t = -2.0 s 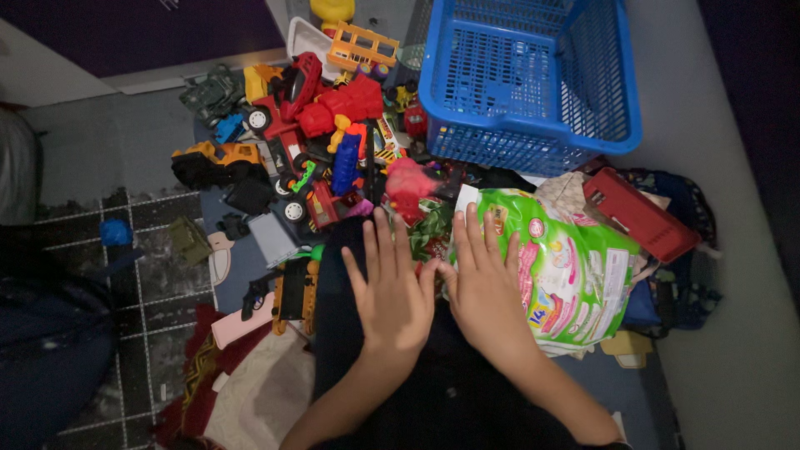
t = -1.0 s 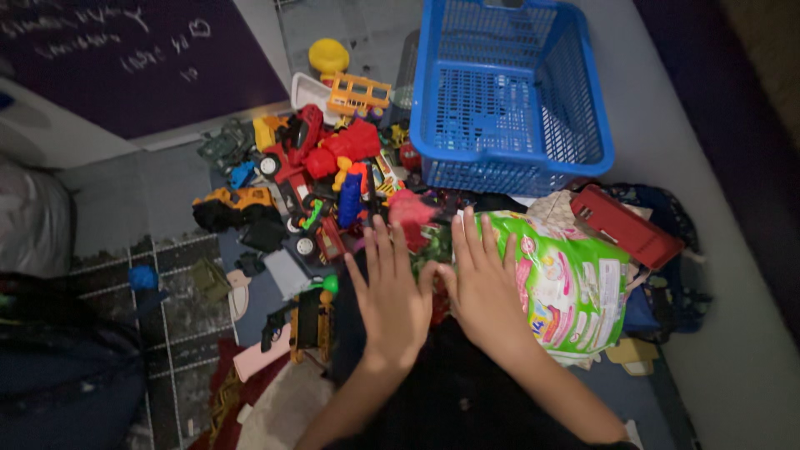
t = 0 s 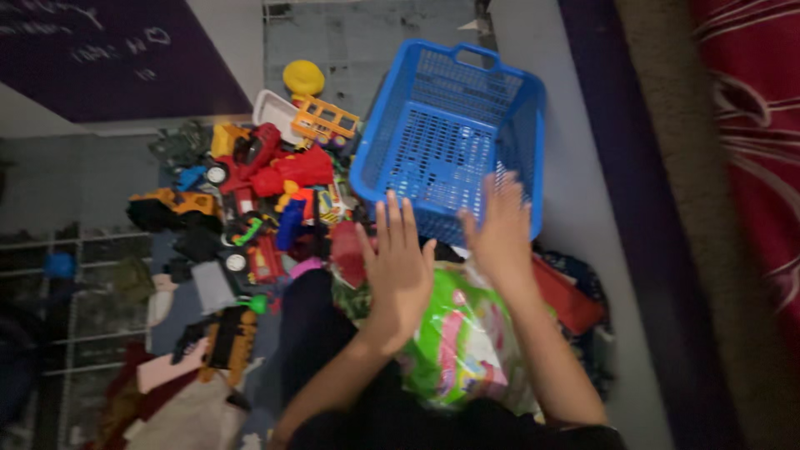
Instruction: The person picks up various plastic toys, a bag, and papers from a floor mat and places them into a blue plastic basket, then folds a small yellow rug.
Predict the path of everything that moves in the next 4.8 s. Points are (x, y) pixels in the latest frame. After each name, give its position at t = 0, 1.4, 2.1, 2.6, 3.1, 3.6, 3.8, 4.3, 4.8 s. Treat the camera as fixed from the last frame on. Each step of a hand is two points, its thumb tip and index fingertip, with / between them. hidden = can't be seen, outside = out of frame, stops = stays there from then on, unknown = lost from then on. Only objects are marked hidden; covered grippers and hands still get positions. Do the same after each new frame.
blue plastic basket: (450, 140) (400, 158) (498, 80) (475, 72) (455, 66) (453, 77) (448, 82) (447, 70) (435, 65)
yellow rubber duck: (302, 79) (302, 79) (302, 79) (302, 79) (302, 61) (310, 85) stops
orange plastic toy frame: (325, 121) (325, 121) (325, 121) (325, 121) (338, 113) (317, 182) (313, 192) (352, 180) (352, 180)
white toy truck: (275, 115) (275, 115) (275, 115) (275, 115) (283, 122) (277, 166) (277, 166) (277, 166) (296, 168)
left hand: (433, 241)/(403, 201) (341, 233)/(329, 204) (404, 131)/(394, 107) (355, 109)/(339, 71) (331, 112)/(326, 97) (320, 203)/(305, 180) (325, 236)/(298, 193) (318, 234)/(299, 208) (327, 183)/(315, 168)
right hand: (464, 215)/(496, 177) (476, 217)/(504, 198) (529, 147)/(533, 142) (478, 146)/(484, 138) (451, 130)/(468, 123) (438, 124)/(461, 123) (437, 138)/(458, 139) (417, 131)/(441, 133) (424, 121)/(421, 121)

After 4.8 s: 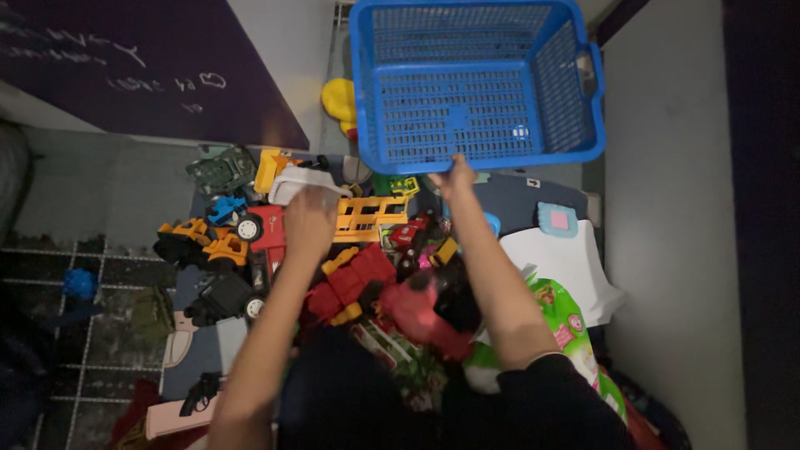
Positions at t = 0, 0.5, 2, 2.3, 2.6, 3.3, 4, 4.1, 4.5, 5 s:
blue plastic basket: (472, 87) (476, 96) (473, 130) (473, 130) (473, 130) (452, 129) (440, 133) stops
yellow rubber duck: (339, 103) (350, 99) (368, 141) stops
orange plastic toy frame: (370, 219) (370, 219) (370, 219) (370, 219) (370, 219) (370, 219) (362, 248) (366, 254) (356, 150) (344, 145)
light blue toy car: (490, 225) (490, 225) (490, 225) (490, 225) (470, 227) (530, 250) (383, 156) stops
pink rubber animal toy: (419, 312) (419, 312) (419, 312) (419, 312) (419, 312) (419, 312) (419, 312) (419, 312) (407, 303) (435, 166)
white toy truck: (304, 186) (297, 201) stops
left hand: (336, 206)/(325, 187) (361, 113)/(359, 101) (395, 221)/(357, 178) (387, 245)/(372, 219) (390, 243)/(372, 221) (365, 204)/(372, 196) (368, 280)/(360, 232) (363, 282)/(362, 239) (392, 151)/(400, 149) (367, 201)/(376, 197)
right hand: (451, 147)/(448, 145) (464, 154)/(458, 151) (460, 215)/(475, 216) (465, 251)/(506, 224) (453, 239)/(500, 226) (522, 254)/(564, 285) (451, 199)/(471, 186) (432, 248)/(453, 226) (440, 341)/(433, 274) (474, 215)/(483, 159)

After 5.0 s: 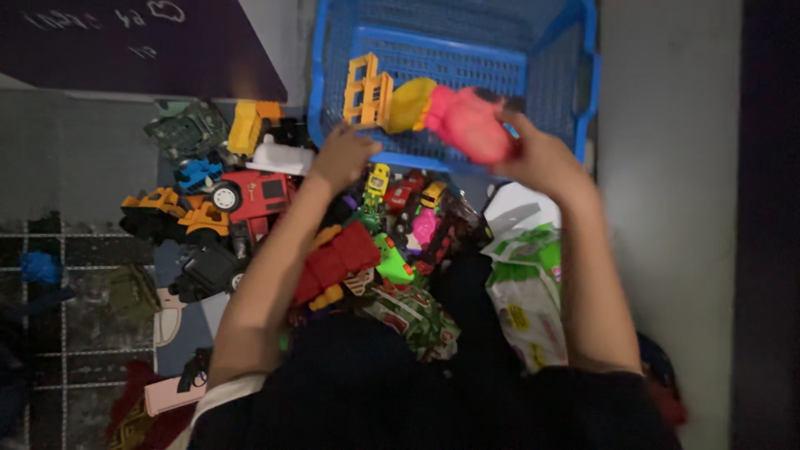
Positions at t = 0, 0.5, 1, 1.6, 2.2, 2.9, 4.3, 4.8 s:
pink rubber animal toy: (472, 122) (468, 90) stops
red and yellow toy figure: (335, 262) (335, 262) (360, 242) (403, 102) (395, 121) stops
bunch of small yellow, green and black toy vehicles: (376, 183) (376, 183) (383, 183) (395, 199) (413, 222) (480, 73) stops
large red toy fire truck: (252, 215) (252, 215) (252, 215) (252, 215) (252, 215) (252, 215) (276, 231) (316, 229)
left hand: (368, 160)/(377, 155) (368, 190)/(368, 162) (369, 280)/(349, 222) (405, 127)/(387, 125) (390, 170)/(380, 147) (387, 236)/(382, 186) (380, 219)/(374, 208) (238, 219)/(248, 203)
right hand: (493, 172)/(501, 110) (376, 218)/(399, 195) (373, 214)/(401, 181) (384, 230)/(415, 199) (416, 244)/(416, 214) (464, 172)/(493, 161) (397, 254)/(390, 212) (352, 274)/(369, 217)

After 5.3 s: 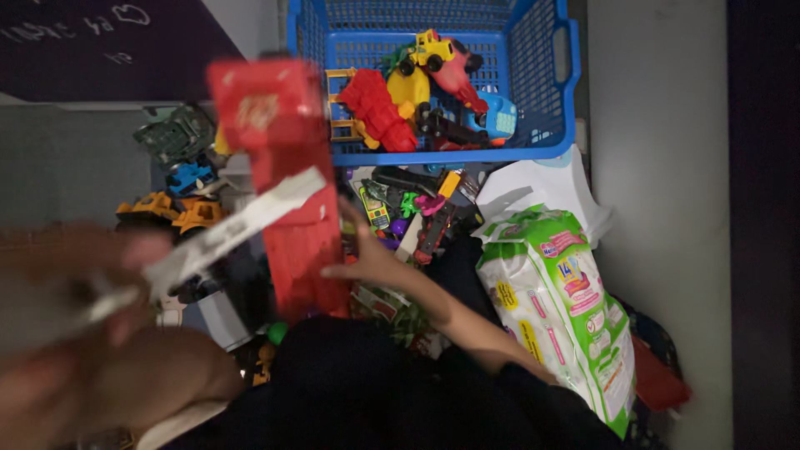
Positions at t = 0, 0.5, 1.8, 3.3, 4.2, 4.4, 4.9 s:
blue plastic basket: (431, 72) (431, 72) (424, 79) (425, 71) (427, 91) stops
pink rubber animal toy: (455, 77) (455, 77) (455, 77) (432, 80) (448, 62) (466, 89) (432, 94)
red and yellow toy figure: (376, 111) (376, 111) (376, 111) (376, 111) (358, 127) (347, 87) (335, 98)
large red toy fire truck: (294, 194) (450, 63) outside (411, 53) stops
left hand: (142, 224)/(162, 183) (428, 33)/outside (348, 190)/(362, 175) (382, 195)/(370, 181) (358, 153)/(367, 97) (369, 116)/(311, 54) (362, 121)/(288, 90)
right hand: (323, 274)/(341, 197) (448, 86)/(429, 78) (449, 40)/(476, 11) (447, 114)/(457, 88) (494, 90)/(498, 72) (520, 114)/(521, 94) (480, 116)/(482, 102)

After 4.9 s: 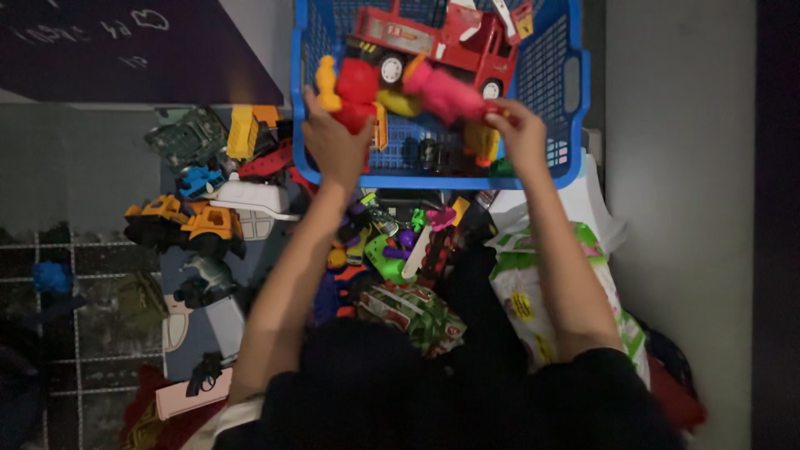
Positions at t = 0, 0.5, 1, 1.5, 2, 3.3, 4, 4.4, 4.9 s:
pink rubber animal toy: (446, 94) (427, 127) (424, 113) stops
red and yellow toy figure: (351, 95) (385, 115) (363, 126) stops
red and black toy vehicle: (271, 164) (271, 164) (271, 164) (271, 164) (271, 164) (335, 213) (373, 253) (414, 169) (535, 104)
flat black toy piece: (406, 200) (406, 200) (406, 200) (406, 200) (406, 200) (397, 200) (517, 86) hidden hidden
left hand: (374, 118)/(303, 86) (398, 144)/(359, 96) (436, 209)/(433, 148) (424, 202)/(422, 177) (322, 229)/(317, 197) (340, 249)/(332, 219) (352, 281)/(355, 241) (342, 172)/(364, 131) (358, 243)/(360, 215)
right hand: (490, 116)/(493, 103) (432, 104)/(434, 72) (472, 141)/(500, 104) (437, 154)/(441, 142) (403, 199)/(402, 189) (415, 214)/(423, 192) (530, 99)/(538, 100) (482, 136)/(452, 132) (521, 117)/(570, 117)

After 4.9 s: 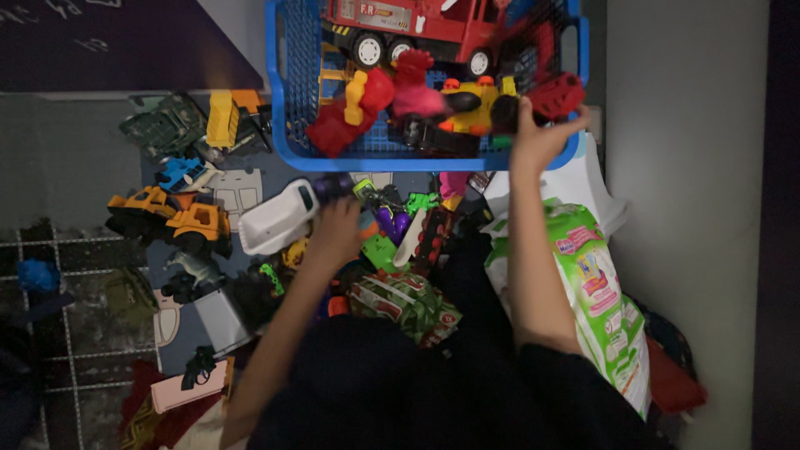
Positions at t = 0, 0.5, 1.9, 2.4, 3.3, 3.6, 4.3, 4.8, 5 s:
blue plastic basket: (425, 72) (425, 72) (425, 72) (425, 72) (425, 72) (441, 60) (428, 59) (426, 74) (426, 71)
red and black toy vehicle: (540, 81) (534, 60) (528, 40) stops
small toy with purple wheels: (366, 228) (388, 198) (511, 117) stops
orange and green toy bus: (380, 251) (380, 251) (380, 251) (395, 245) (429, 96) (444, 103) stops
small teal toy: hidden hidden hidden hidden hidden (447, 156) (447, 180) (451, 179) (480, 146)
left hand: (357, 229)/(358, 201) (380, 216)/(371, 197) (398, 240)/(406, 207) (389, 237)/(395, 226) (419, 179)/(407, 123) (399, 135)/(408, 115) (400, 141)/(406, 123) (395, 156)/(399, 142) (415, 187)/(420, 169)
right hand: (525, 96)/(576, 95) (512, 99)/(551, 84) (447, 189)/(477, 173) (423, 197)/(438, 170) (533, 142)/(537, 143) (480, 173)/(492, 164) (435, 193)/(445, 186) (446, 195)/(460, 191) (475, 166)/(485, 159)

